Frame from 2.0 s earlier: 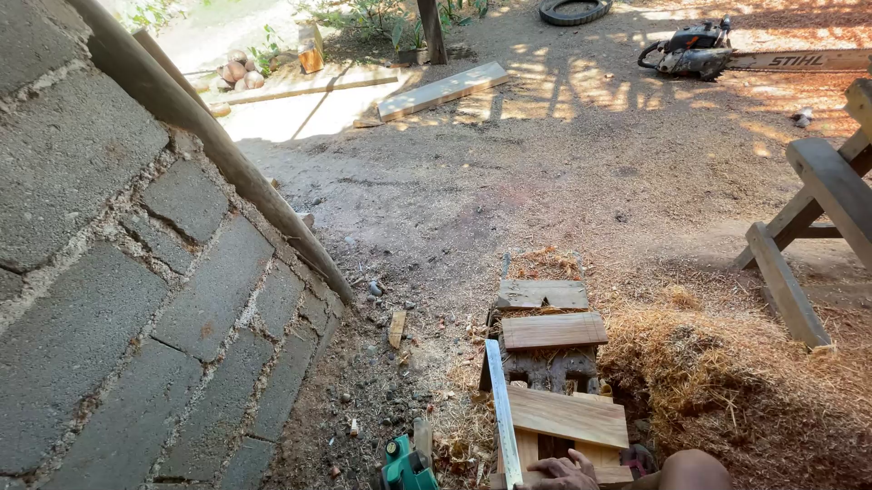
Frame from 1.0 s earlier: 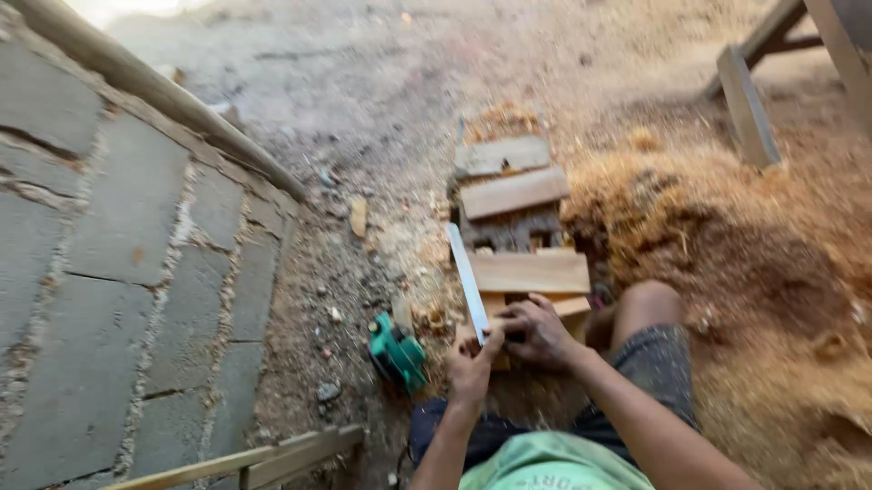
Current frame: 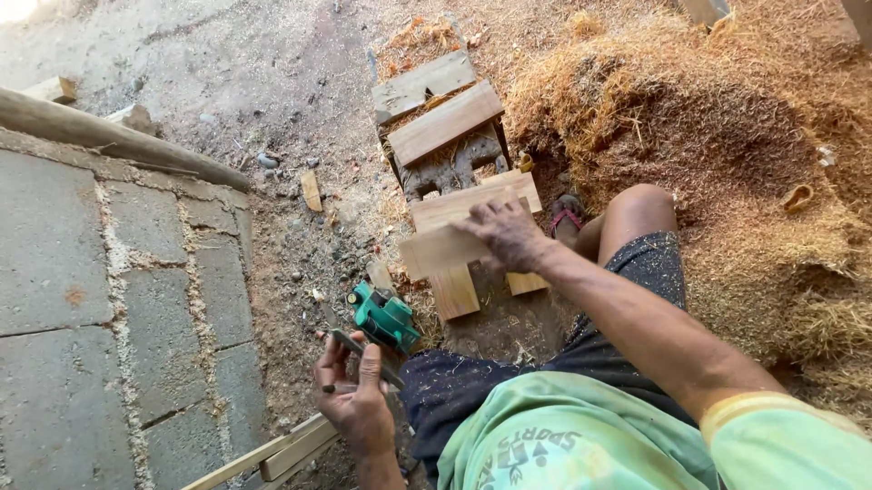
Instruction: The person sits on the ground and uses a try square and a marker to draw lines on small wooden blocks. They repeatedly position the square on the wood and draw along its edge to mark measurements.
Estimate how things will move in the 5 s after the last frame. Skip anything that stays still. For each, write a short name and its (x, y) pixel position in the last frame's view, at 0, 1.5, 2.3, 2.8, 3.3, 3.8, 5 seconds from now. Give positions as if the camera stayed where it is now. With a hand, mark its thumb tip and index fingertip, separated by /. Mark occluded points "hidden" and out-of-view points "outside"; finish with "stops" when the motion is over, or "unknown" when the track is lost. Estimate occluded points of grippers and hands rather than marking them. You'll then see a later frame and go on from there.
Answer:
metal try square: (365, 354) (494, 194) (508, 160) (515, 179) stops
white marker pen with black cap: (328, 389) hidden (569, 260) (551, 276) (548, 275) (548, 278) (551, 282)
pale wooden block: (461, 242) (487, 218) (489, 206) stops
left hand: (366, 349)/(345, 336) (506, 265)/(507, 252) (509, 247)/(524, 221) (502, 252)/(526, 222) (504, 252)/(527, 221) (506, 251)/(527, 221) (495, 249)/(523, 217)
right hand: (488, 264)/(452, 221) (508, 275)/(499, 267) (563, 235)/(561, 232) (534, 230)/(525, 227) stops

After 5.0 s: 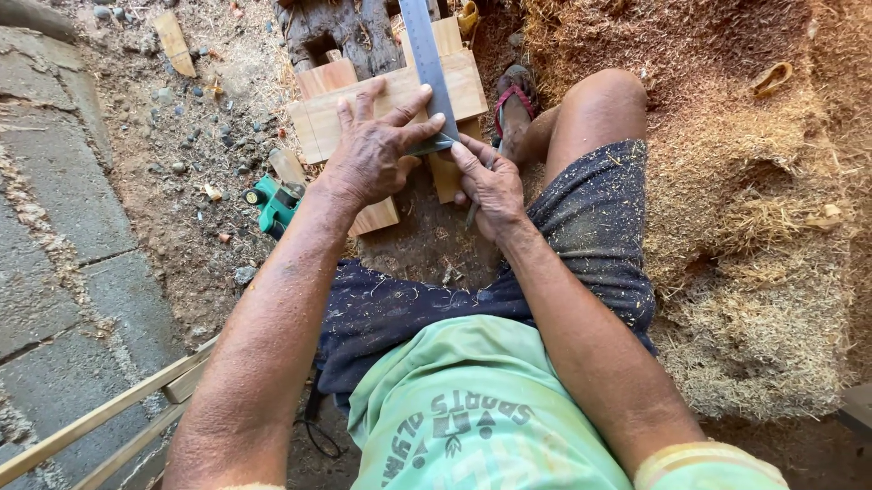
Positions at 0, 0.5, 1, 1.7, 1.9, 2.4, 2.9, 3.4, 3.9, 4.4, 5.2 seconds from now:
metal try square: (432, 75) (434, 77) (432, 77) (424, 58) (419, 53) (421, 55) (425, 60) (417, 60) (438, 57) stops
white marker pen with black cap: (473, 211) (468, 209) (475, 163) (487, 77) (472, 76) (467, 81) (510, 156) (509, 155) (511, 148) (515, 146) (537, 134)
left hand: (405, 166)/(442, 122) (408, 167)/(444, 122) (408, 164)/(444, 120) (400, 165)/(442, 125) (397, 166)/(441, 123) (408, 166)/(443, 128) (411, 167)/(442, 127) (405, 171)/(434, 128) (421, 164)/(455, 122) stops
right hand: (456, 148)/(447, 134) (454, 148)/(446, 132) (463, 146)/(454, 132) (484, 79)/(485, 60) (465, 76)/(467, 54) (460, 80)/(458, 68) (498, 151)/(495, 152) (518, 131)/(497, 157) (522, 124)/(500, 144) (529, 123)/(504, 142) (552, 119)/(520, 122)

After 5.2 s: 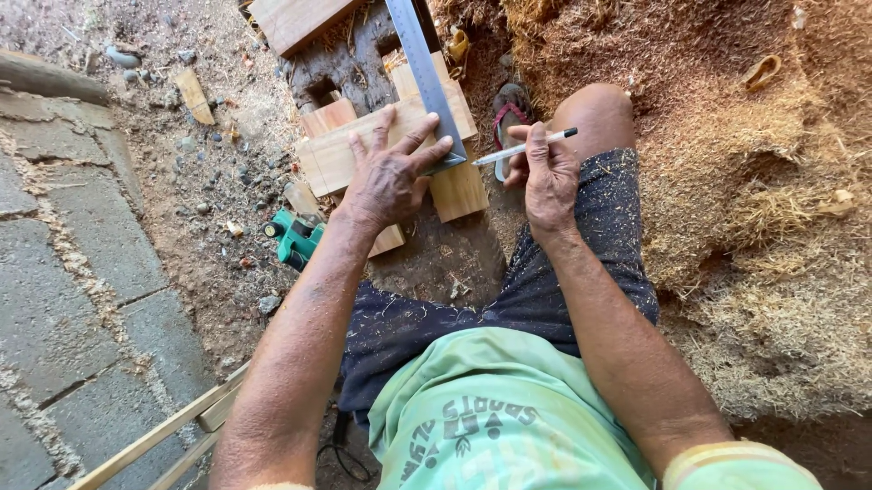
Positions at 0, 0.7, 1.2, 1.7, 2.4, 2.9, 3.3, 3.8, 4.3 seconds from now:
metal try square: (426, 80) (422, 75) (418, 70) (417, 66) (278, 304) (364, 264) (387, 244) (411, 246) (411, 246)
white marker pen with black cap: (525, 146) (489, 105) (463, 98) (513, 177) (523, 172) (502, 146) (495, 147) (498, 157) (508, 159)
left hand: (419, 184)/(451, 143) (417, 184)/(450, 144) (417, 186)/(449, 144) (419, 189)/(449, 149) (354, 340)/(335, 339) (444, 275)/(414, 278) (452, 253)/(435, 251) (346, 183)/(298, 171) (353, 189)/(305, 184)
right hand: (537, 131)/(509, 136) (487, 108)/(487, 87) (456, 98)/(455, 80) (506, 169)/(498, 177) (504, 172)/(494, 166) (478, 148)/(473, 135) (473, 150)/(467, 138) (469, 159)/(470, 136) (467, 160)/(479, 127)

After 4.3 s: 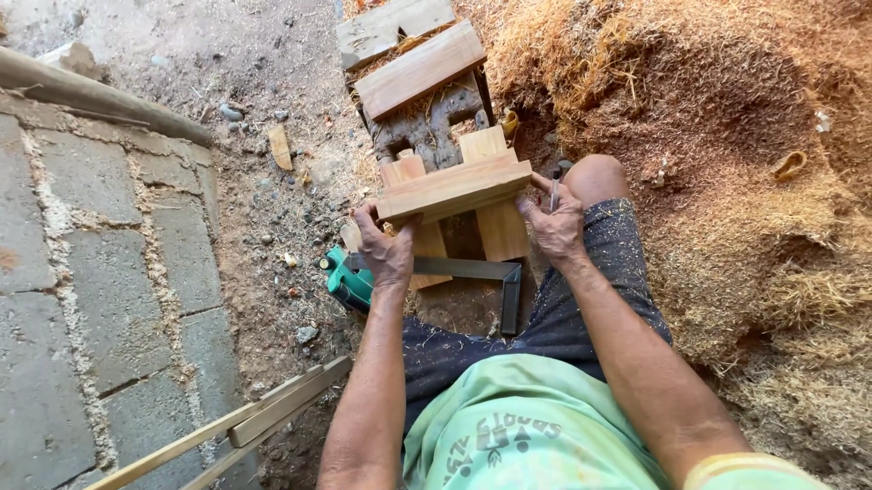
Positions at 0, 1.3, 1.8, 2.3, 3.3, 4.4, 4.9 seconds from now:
metal try square: (456, 268) (376, 238) (480, 128) (481, 123) (482, 140) stops
white marker pen with black cap: (553, 197) (552, 183) (554, 179) (565, 176) (555, 138) stops
left hand: (417, 213)/(378, 205) (456, 289)/(435, 271) (460, 215)/(492, 193) (473, 209)/(497, 178) (463, 210)/(494, 181) (471, 209)/(496, 179) (471, 210)/(496, 179)
right hand: (518, 195)/(529, 170) (505, 195)/(527, 162) (525, 174)/(527, 157) (545, 174)/(545, 154) (533, 155)/(536, 142) (530, 157)/(533, 148) (529, 158)/(532, 148)

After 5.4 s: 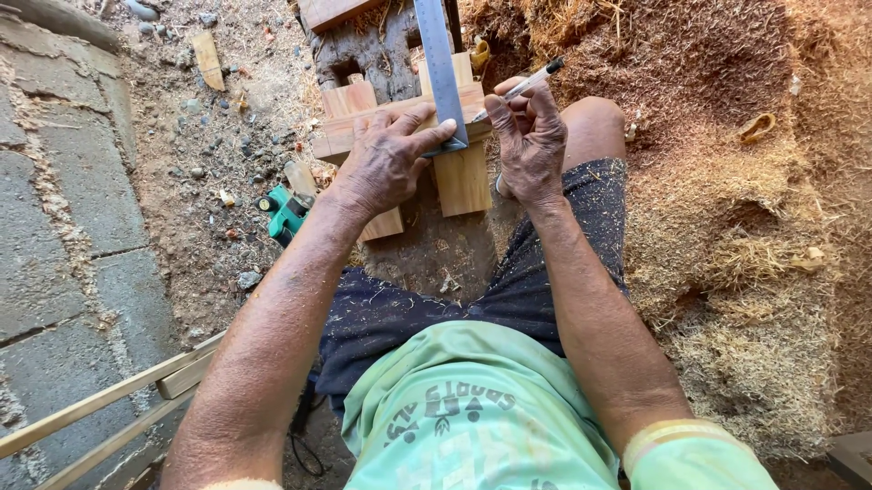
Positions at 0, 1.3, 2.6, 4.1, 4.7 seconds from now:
metal try square: (441, 71) (445, 68) (441, 54) (259, 151) (284, 190)
white marker pen with black cap: (520, 88) (505, 93) (501, 125) (445, 161) (418, 139)
pale wooden block: (401, 121) (401, 129) (400, 131) (407, 153) (395, 158)
left hand: (422, 164)/(453, 128) (424, 166)/(456, 126) (419, 162)/(461, 124) (337, 231)/(330, 218) (339, 261)/(330, 252)
right hand: (489, 105)/(495, 94) (479, 107)/(488, 98) (488, 118)/(485, 106) (422, 198)/(435, 147) (424, 172)/(415, 132)

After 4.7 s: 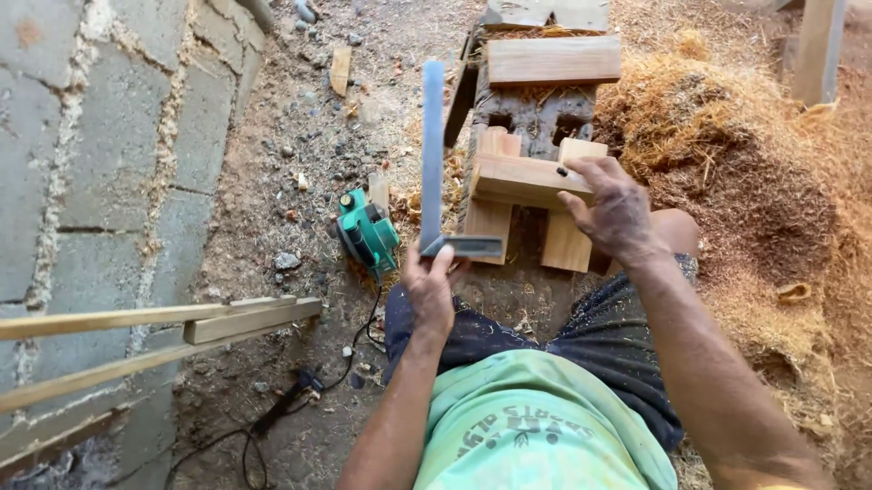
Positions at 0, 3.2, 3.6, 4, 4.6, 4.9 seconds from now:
metal try square: (432, 170) (449, 142) (414, 164) (393, 229) (418, 217) (417, 224)
white marker pen with black cap: (564, 173) hidden (601, 149) (527, 171) (632, 179) (647, 191)
pale wooden block: (529, 200) (529, 200) (518, 150) (540, 172) (563, 169) (571, 183)
left hand: (450, 249)/(442, 238) (451, 223)/(436, 201) (435, 256)/(420, 245) (426, 303)/(414, 294) (442, 292)/(430, 284) (438, 295)/(427, 288)
right hand: (557, 201)/(563, 167) outside (602, 178)/(612, 132) (533, 211)/(529, 144) (593, 174)/(582, 175) (624, 190)/(615, 195)

